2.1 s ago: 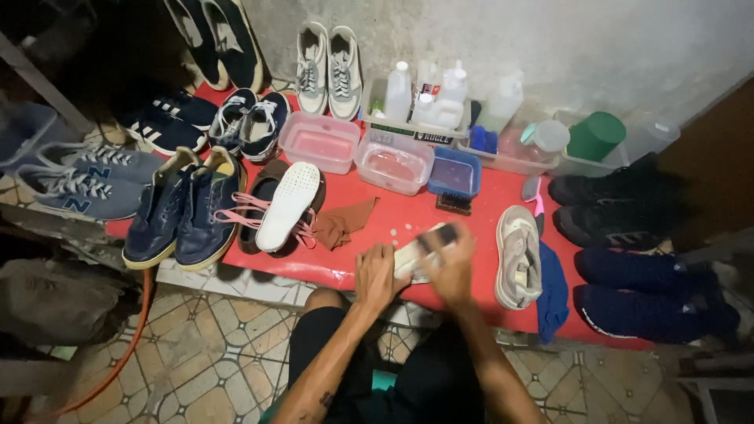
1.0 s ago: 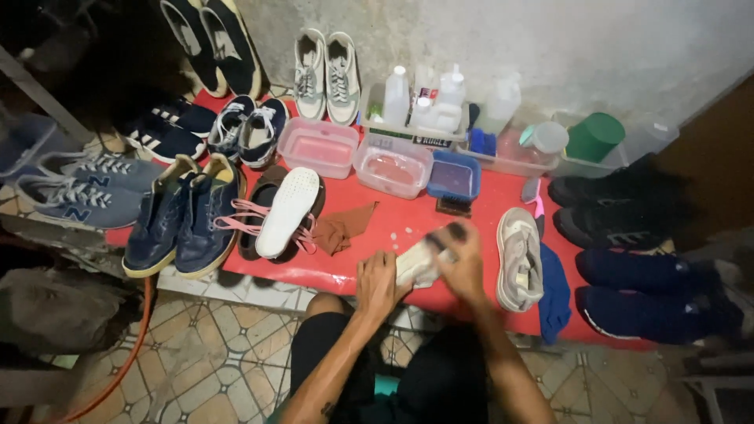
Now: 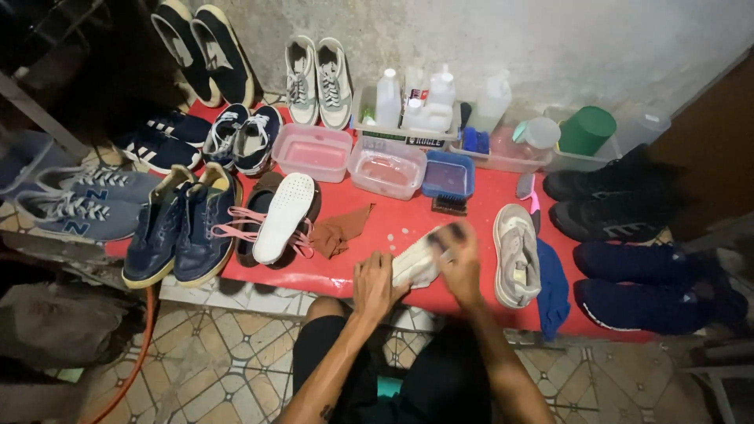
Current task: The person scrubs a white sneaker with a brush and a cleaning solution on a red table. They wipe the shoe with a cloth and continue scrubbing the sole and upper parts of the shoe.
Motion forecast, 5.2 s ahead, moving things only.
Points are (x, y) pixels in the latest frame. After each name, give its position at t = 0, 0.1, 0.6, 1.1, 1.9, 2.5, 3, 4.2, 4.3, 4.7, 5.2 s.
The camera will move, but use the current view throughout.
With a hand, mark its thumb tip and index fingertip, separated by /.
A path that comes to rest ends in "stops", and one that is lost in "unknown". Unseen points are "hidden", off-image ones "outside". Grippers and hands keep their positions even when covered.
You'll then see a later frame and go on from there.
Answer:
black scrubbing brush: (447, 238) (456, 233) (429, 246) (450, 229) (437, 246) (426, 247) (451, 237) (426, 255) (426, 250) (446, 243) (423, 255)
right hand: (433, 247)/(436, 230) (451, 230)/(457, 219) (413, 264)/(415, 242) (430, 238)/(439, 219) (417, 267)/(427, 237) (410, 266)/(420, 241) (433, 244)/(448, 229) (410, 274)/(422, 249) (408, 268)/(422, 244) (425, 252)/(443, 236) (405, 275)/(416, 250)

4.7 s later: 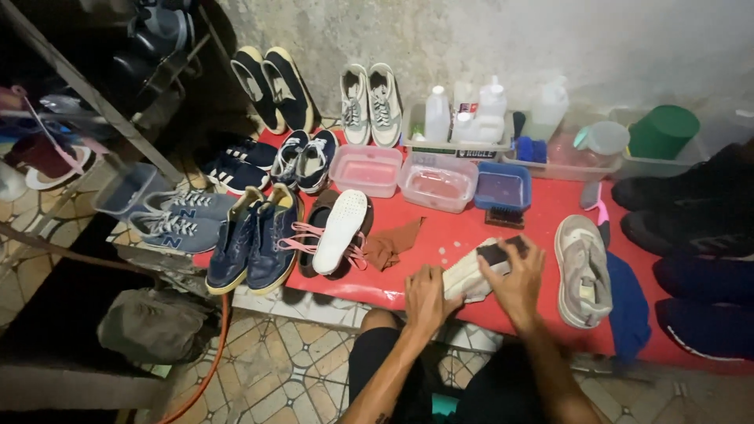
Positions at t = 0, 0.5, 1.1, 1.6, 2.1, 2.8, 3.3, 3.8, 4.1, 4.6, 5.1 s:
black scrubbing brush: (501, 251) (476, 263) (492, 253) (513, 243) (489, 248) (491, 255) (500, 252) (481, 255) (509, 248) (481, 252) (511, 245)
left hand: (459, 300)/(441, 277) (462, 296)/(444, 277) (461, 296)/(444, 276) (461, 297)/(443, 276) (462, 297)/(445, 275) (455, 291)/(445, 260) (457, 287)/(443, 260) stops
right hand: (478, 260)/(497, 244) (457, 283)/(468, 258) (472, 264)/(485, 247) (497, 247)/(512, 235) (465, 258)/(497, 227) (466, 262)/(483, 246) (477, 261)/(492, 245) (457, 266)/(471, 247) (484, 252)/(502, 240) (460, 268)/(473, 250) (485, 249)/(504, 237)

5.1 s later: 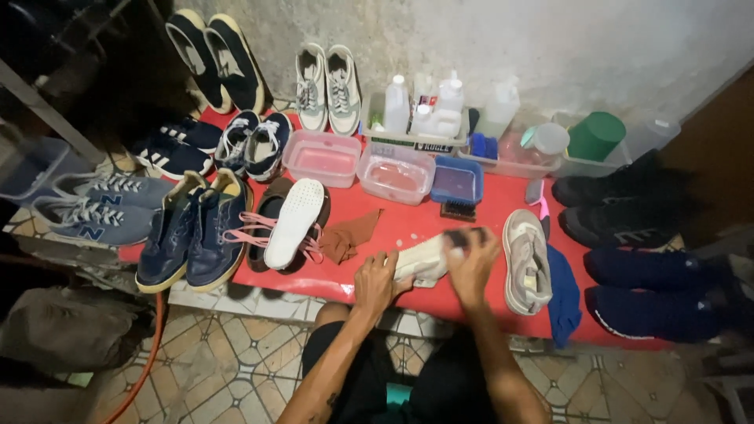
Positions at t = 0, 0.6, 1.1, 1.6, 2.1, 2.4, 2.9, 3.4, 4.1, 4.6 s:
black scrubbing brush: (464, 238) (461, 233) (427, 247) (457, 237) (425, 250) (434, 250) (468, 241) (439, 254) (457, 236) (427, 251)
right hand: (440, 242)/(458, 231) (437, 239)/(457, 224) (407, 263)/(420, 243) (436, 240)/(451, 229) (405, 268)/(417, 245) (413, 265)/(425, 245) (449, 242)/(470, 235) (418, 270)/(435, 248) (435, 242)/(454, 229) (405, 266)/(418, 248)

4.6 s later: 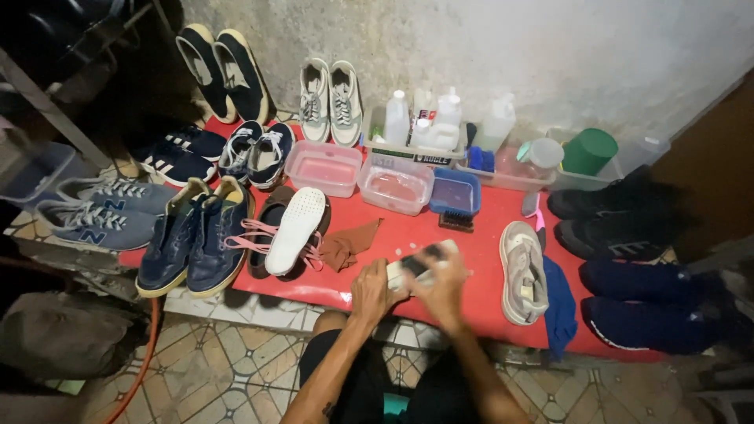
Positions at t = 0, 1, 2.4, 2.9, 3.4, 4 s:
black scrubbing brush: (423, 259) (446, 255) (420, 260) (431, 259) (442, 247) (420, 252)
right hand: (402, 273)/(415, 256) (426, 266)/(441, 249) (400, 277)/(410, 253) (410, 272)/(420, 251) (422, 252)/(429, 239) (402, 270)/(410, 249)

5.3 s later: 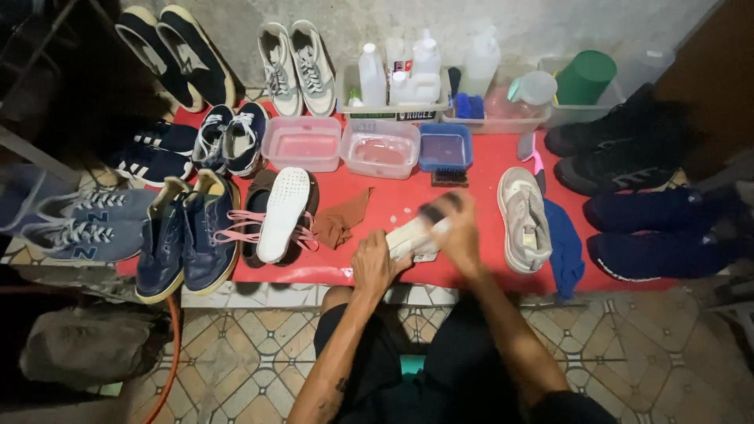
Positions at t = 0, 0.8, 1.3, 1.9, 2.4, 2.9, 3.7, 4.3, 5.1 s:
black scrubbing brush: (439, 208) (418, 225) (433, 215) (423, 223) (448, 209) (419, 229) (438, 214) (425, 225) (460, 207)
right hand: (423, 221)/(430, 202) (400, 246)/(408, 222) (410, 231)/(442, 191) (404, 239)/(412, 221) (425, 221)/(437, 204) (399, 248)/(409, 226) (421, 231)/(429, 208) (406, 244)/(413, 220) (437, 212)/(452, 194)

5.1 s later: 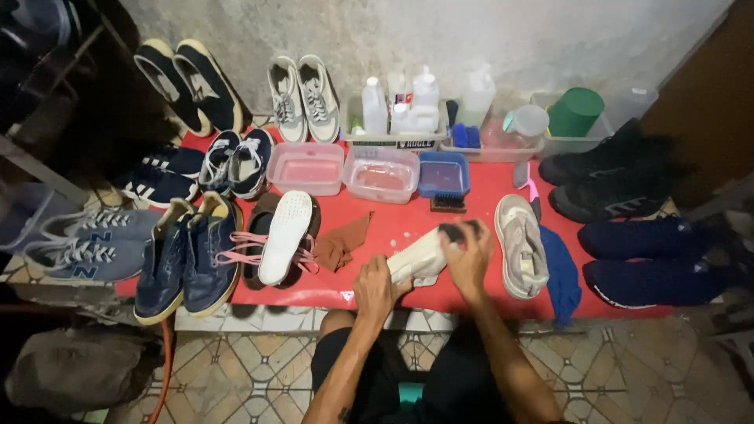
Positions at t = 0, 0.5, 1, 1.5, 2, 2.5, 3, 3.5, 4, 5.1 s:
white sneaker: (416, 261) (413, 259) (418, 259) (429, 266) (429, 266) (429, 266) (442, 260) (423, 258) (419, 255) (416, 262)
black scrubbing brush: (459, 232) (424, 249) (477, 268) (472, 272) stops
brown cloth: (339, 243) (339, 243) (339, 243) (339, 243) (340, 240) (413, 264) (454, 258) (456, 224) (399, 252) (449, 239)
left hand: (411, 283)/(386, 266) (407, 283)/(384, 265) (410, 280)/(384, 265) (382, 255)/(376, 246) (333, 241)/(331, 233) (395, 253)/(392, 244) (430, 287)/(423, 262) (402, 286)/(385, 265) stops
right hand: (437, 237)/(452, 219) (407, 267)/(414, 246) (458, 279)/(479, 265) (459, 293)/(481, 274) (463, 304)/(468, 293) (408, 295)/(426, 246) (459, 268)/(469, 248) (455, 223)/(453, 212) (413, 266)/(388, 252) (460, 246)/(439, 232)

